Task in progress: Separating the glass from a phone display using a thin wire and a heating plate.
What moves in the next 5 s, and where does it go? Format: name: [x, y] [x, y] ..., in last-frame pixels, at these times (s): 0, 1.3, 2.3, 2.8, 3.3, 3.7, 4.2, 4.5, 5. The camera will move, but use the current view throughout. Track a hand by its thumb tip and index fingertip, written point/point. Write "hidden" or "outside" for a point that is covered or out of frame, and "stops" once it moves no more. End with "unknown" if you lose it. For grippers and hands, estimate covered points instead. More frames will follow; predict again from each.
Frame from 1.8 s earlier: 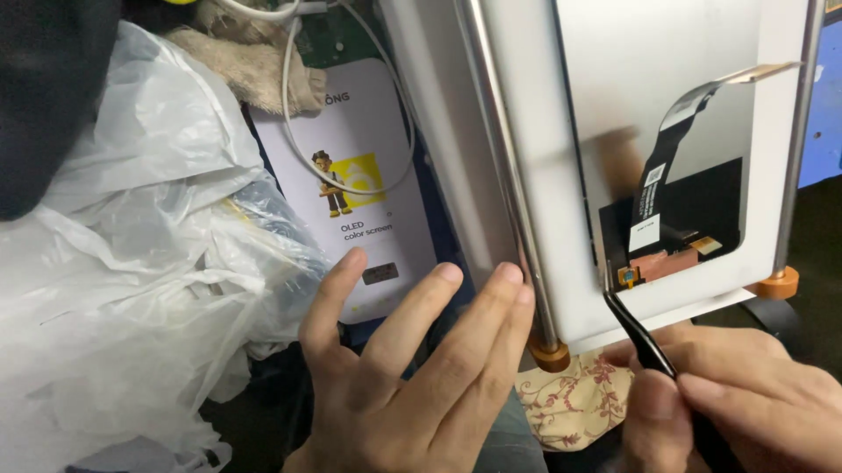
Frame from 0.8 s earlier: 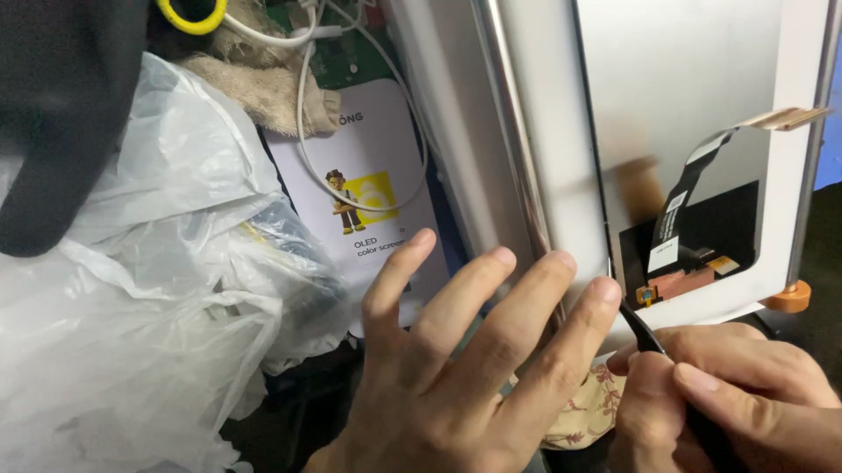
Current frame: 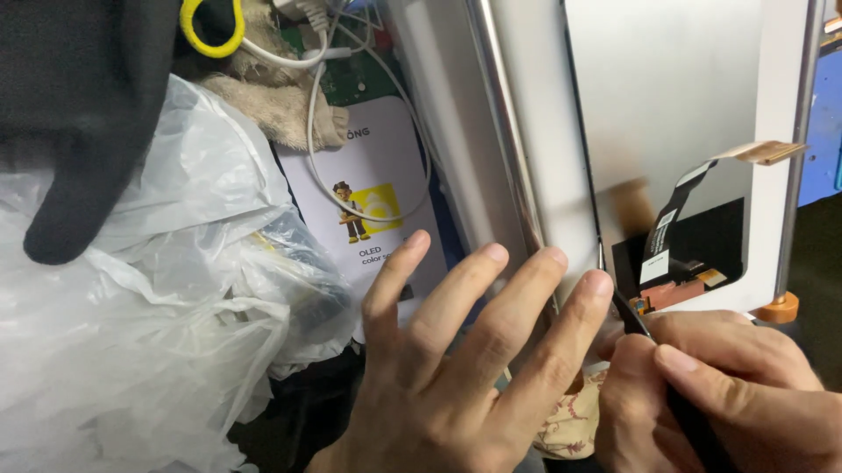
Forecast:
black curved tweezers: [664, 374] [648, 392] [644, 393] [648, 388] [635, 385] [633, 389] [631, 387] [628, 389] [624, 419]
left hand: [585, 327]/[598, 283] [603, 345]/[603, 262] [601, 330]/[604, 262] [604, 352]/[593, 261] [604, 338]/[602, 268] [595, 347]/[590, 270] [599, 355]/[592, 272] [597, 352]/[592, 276] [615, 385]/[616, 291]
right hand: [660, 329]/[632, 357] [629, 391]/[633, 386] [650, 399]/[621, 364] [637, 361]/[627, 369] [632, 385]/[679, 436] [611, 381]/[619, 376] [616, 371]/[624, 374] [621, 390]/[662, 427] [617, 431]/[635, 443]

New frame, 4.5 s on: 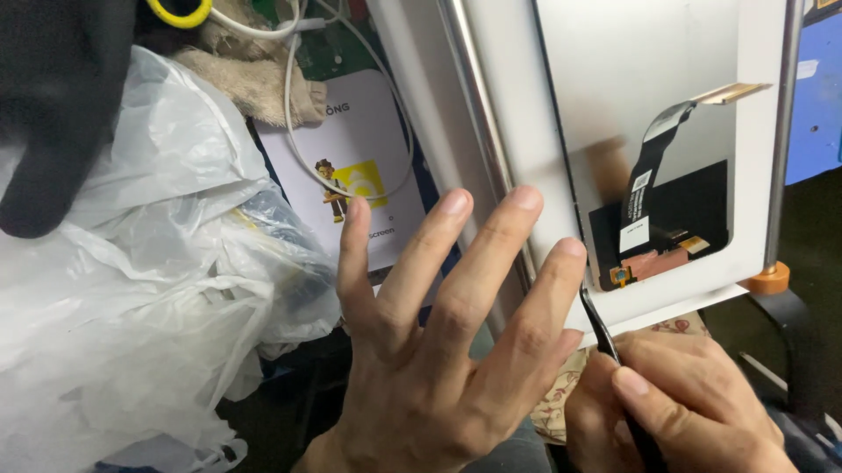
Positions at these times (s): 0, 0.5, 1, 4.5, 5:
black curved tweezers: [618, 371] [610, 400] [647, 428] outside outside
black office chair with floral cushion: [553, 420] [553, 420] [553, 420] [768, 318] [742, 376]
left hand: [574, 327]/[573, 252] [596, 361]/[599, 269] [631, 394]/[641, 364] unknown
right hand: [612, 371]/[651, 407] [609, 412]/[625, 423] [650, 438]/[719, 462] [781, 325]/[758, 305] [756, 352]/[768, 363]

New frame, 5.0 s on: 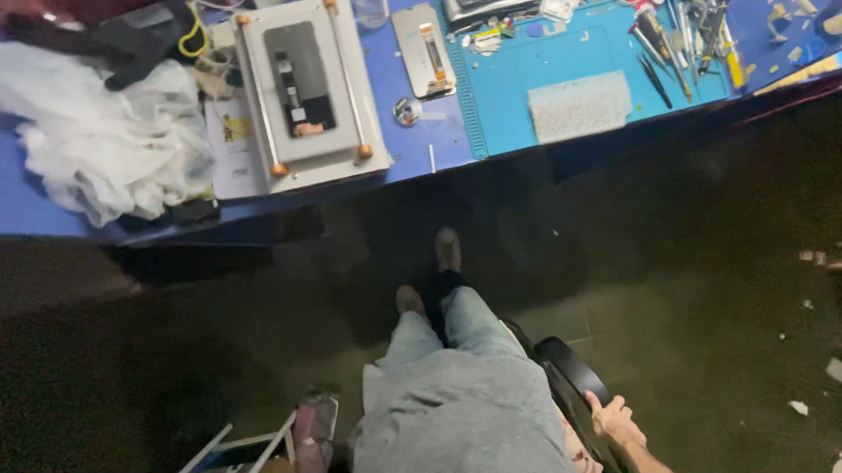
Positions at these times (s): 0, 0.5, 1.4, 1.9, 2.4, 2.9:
black office chair with floral cushion: [568, 401] [553, 384] hidden hidden hidden hidden
right hand: [589, 390]/[611, 411] [558, 379]/[591, 377] [514, 190]/[507, 190] [585, 304]/[590, 313] [548, 189]/[544, 195] [429, 145]/[447, 141]

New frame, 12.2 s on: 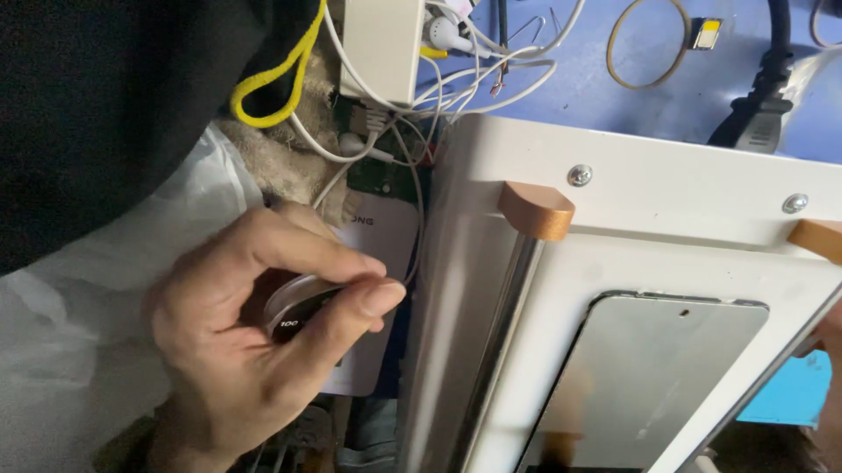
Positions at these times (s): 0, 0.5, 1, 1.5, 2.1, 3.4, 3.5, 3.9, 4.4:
small spool of cutting wire: [311, 319] [331, 326] [367, 324] [302, 297] [346, 314] [287, 308] [284, 309] [357, 352] [280, 321]
left hand: [389, 280]/[363, 274] [394, 280]/[380, 295] [456, 277]/[430, 299] [355, 239]/[343, 255] [422, 262]/[397, 271] [336, 258]/[322, 280] [333, 254]/[324, 280] [431, 292]/[410, 317] [343, 263]/[327, 287]

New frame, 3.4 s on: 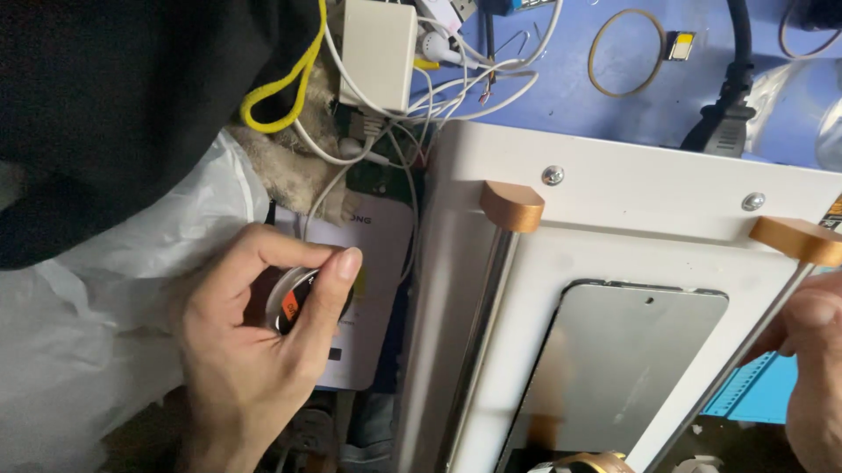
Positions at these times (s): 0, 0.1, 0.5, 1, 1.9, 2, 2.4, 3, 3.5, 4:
small spool of cutting wire: [303, 302] [300, 303] [370, 340] [298, 314] [325, 303] [305, 301] [313, 313] [333, 304] [305, 316] [381, 332]
left hand: [349, 256]/[336, 277] [346, 252]/[337, 276] [438, 285]/[419, 309] [355, 261]/[340, 283] [381, 253]/[366, 269] [353, 248]/[342, 266] [368, 263]/[349, 276] [389, 259]/[371, 274] [360, 262]/[345, 287] [445, 277]/[423, 298]
right hand: [811, 292]/[746, 337] [812, 290]/[751, 335] [825, 286]/[765, 351] [800, 290]/[775, 311] [787, 281]/[757, 314] [783, 289]/[761, 308] [779, 281]/[755, 312] [793, 290]/[771, 304] [783, 290]/[767, 308] [801, 291]/[758, 335]

